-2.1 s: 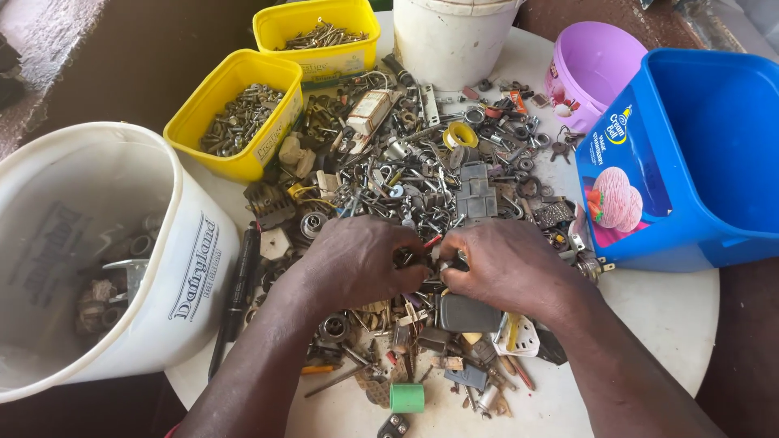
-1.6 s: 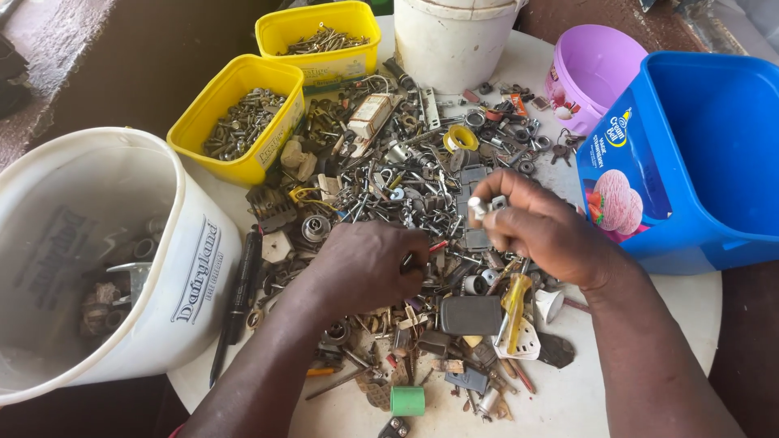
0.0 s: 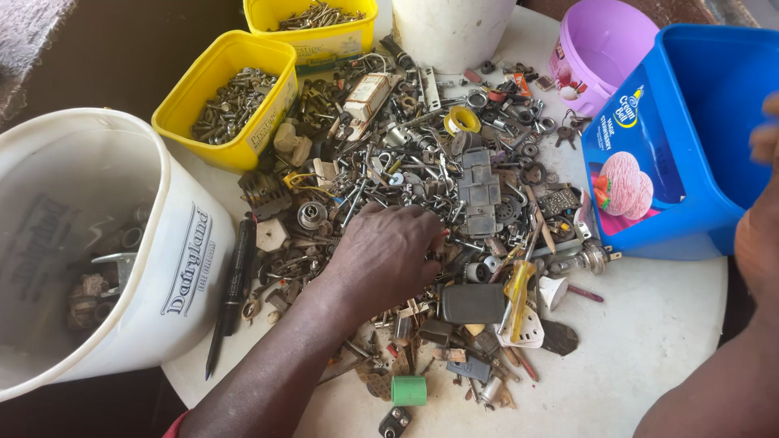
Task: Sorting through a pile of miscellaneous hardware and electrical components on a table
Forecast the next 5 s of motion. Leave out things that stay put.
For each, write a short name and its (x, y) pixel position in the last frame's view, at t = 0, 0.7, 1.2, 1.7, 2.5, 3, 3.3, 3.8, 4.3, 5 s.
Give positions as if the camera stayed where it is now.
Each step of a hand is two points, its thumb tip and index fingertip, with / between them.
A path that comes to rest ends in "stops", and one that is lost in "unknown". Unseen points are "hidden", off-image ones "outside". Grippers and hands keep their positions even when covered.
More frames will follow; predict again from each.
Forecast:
dark grey flat plastic cover: (472, 303) (472, 303) (472, 303) (472, 303) (407, 218) (399, 221) stops
handful of small metal parts: hidden (454, 202) (524, 184) outside (497, 227) (464, 285) (471, 261) (456, 265) (450, 221) (408, 265)
left hand: (434, 265)/(431, 246) (444, 209)/(432, 212) (429, 205)/(428, 209) (467, 286)/(464, 251) (426, 217)/(431, 203) (376, 175)/(382, 168) (366, 174)/(376, 167) (276, 336)/(277, 307) (307, 304)/(320, 289) (375, 298)/(377, 285)
right hand: outside/(756, 149) (440, 227)/(434, 187) (495, 181)/(496, 158) (741, 111)/(742, 85) (478, 232)/(471, 235) (475, 297)/(458, 289) (453, 275)/(465, 285) (443, 291)/(447, 284) (445, 235)/(431, 226) (386, 299)/(381, 268)

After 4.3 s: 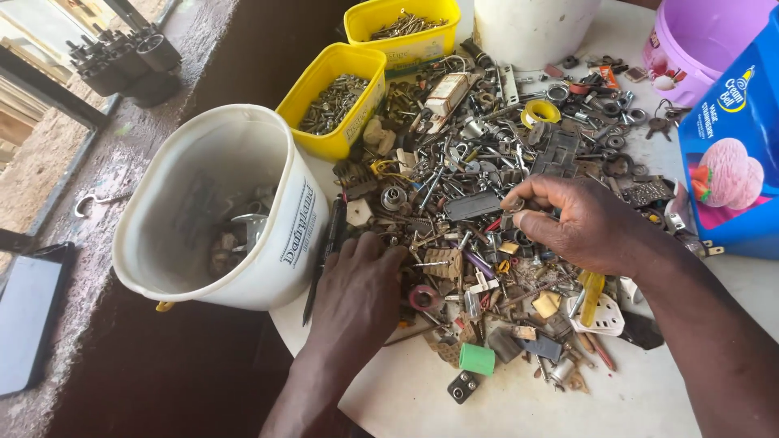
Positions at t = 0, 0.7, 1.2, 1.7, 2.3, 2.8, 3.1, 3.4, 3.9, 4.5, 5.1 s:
handful of small metal parts: (523, 206) (482, 239) (598, 204) (735, 163) (557, 202) (465, 201) (473, 206) (492, 198) (507, 194) (524, 190) hidden
left hand: (388, 272)/(398, 261) (450, 264)/(452, 255) (386, 257)/(385, 228) (413, 211)/(425, 188) (412, 202)/(416, 194) (455, 214)/(458, 196) (457, 218)/(459, 186) (466, 218)/(462, 198) (375, 173)/(386, 158) (414, 188)/(418, 175) (438, 208)/(443, 197)
right hand: (518, 218)/(504, 211) (460, 268)/(455, 242) (730, 136)/(742, 106) (712, 119)/(707, 94) (514, 179)/(504, 169) (476, 206)/(458, 187) (474, 211)/(460, 198) (499, 199)/(487, 181) (749, 116)/(741, 105) (517, 215)/(506, 148) (425, 92)/(424, 89)

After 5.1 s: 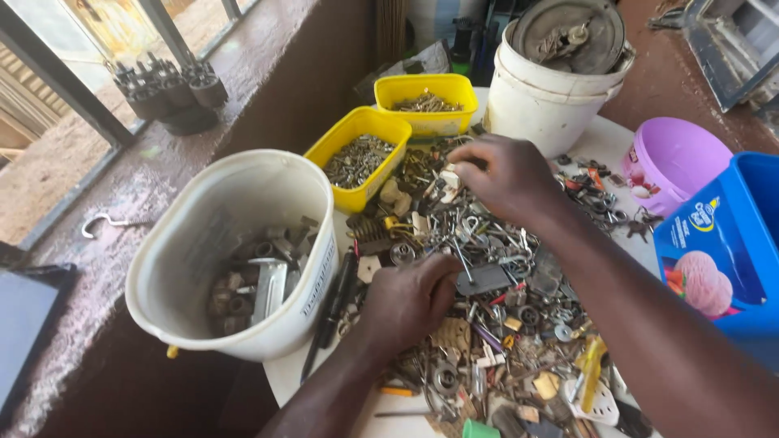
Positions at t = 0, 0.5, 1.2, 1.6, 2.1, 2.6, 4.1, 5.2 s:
long metal bolts: hidden hidden hidden hidden (485, 248) (484, 283) (486, 261) (479, 259)
left hand: (458, 276)/(463, 267) (450, 275)/(458, 274) (452, 281)/(461, 278) (451, 278)/(458, 277) (461, 270)/(461, 245) (468, 281)/(463, 284) (478, 279)/(481, 268) (500, 300)/(483, 264)
right hand: (455, 169)/(453, 166) (421, 163)/(431, 161) (417, 177)/(423, 176) (403, 179)/(426, 177) (488, 263)/(476, 247) (475, 291)/(467, 275) (484, 274)/(454, 255) (479, 259)/(457, 236)

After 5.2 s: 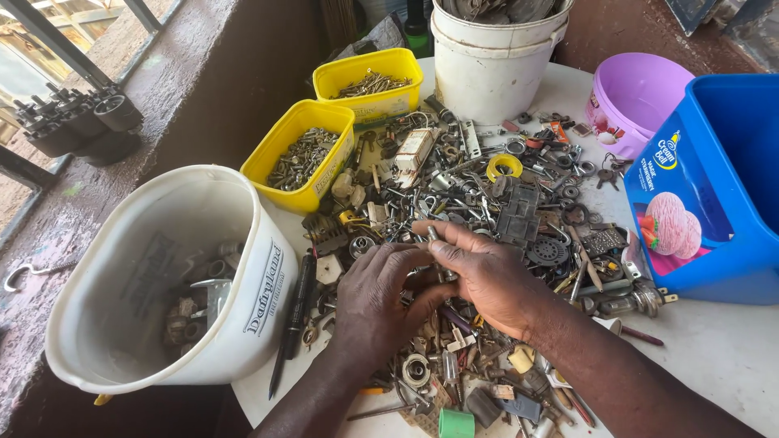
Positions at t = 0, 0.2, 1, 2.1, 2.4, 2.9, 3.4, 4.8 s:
long metal bolts: (436, 247) (463, 204) hidden hidden hidden hidden hidden hidden
left hand: (454, 290)/(432, 254) (454, 299)/(418, 261) (399, 257)/(404, 236) (403, 262)/(408, 241) (404, 261)/(408, 242) (404, 260)/(409, 245) (403, 260)/(410, 246) (380, 281)/(358, 232)
right hand: (433, 248)/(411, 226) (470, 224)/(454, 189) (487, 224)/(510, 172) (481, 210)/(492, 213) (504, 201)/(510, 192) (528, 180)/(530, 182) (540, 155)/(532, 145) (514, 198)/(510, 169)

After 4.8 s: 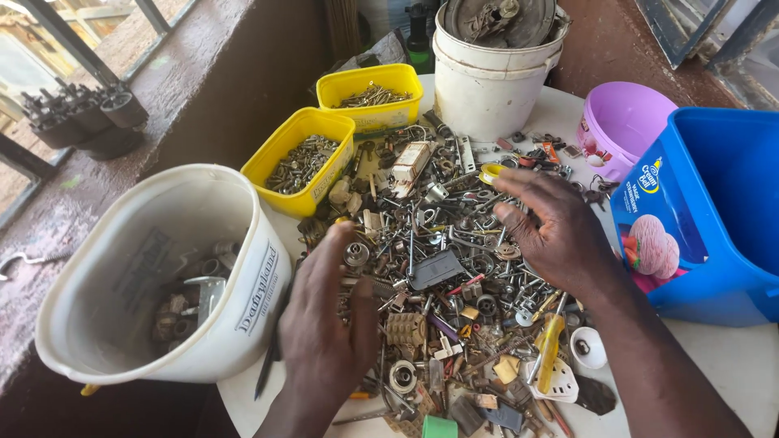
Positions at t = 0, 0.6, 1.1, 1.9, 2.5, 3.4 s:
left hand: (366, 281)/(346, 232) (315, 393)/(286, 370) (423, 424)/(419, 360) (318, 385)/(281, 365) (321, 372)/(296, 343) (362, 261)/(368, 288)
right hand: (500, 208)/(497, 180) (515, 186)/(533, 155) (414, 301)/(412, 262) (433, 243)/(474, 169) (427, 243)/(463, 172) (466, 212)/(459, 198)

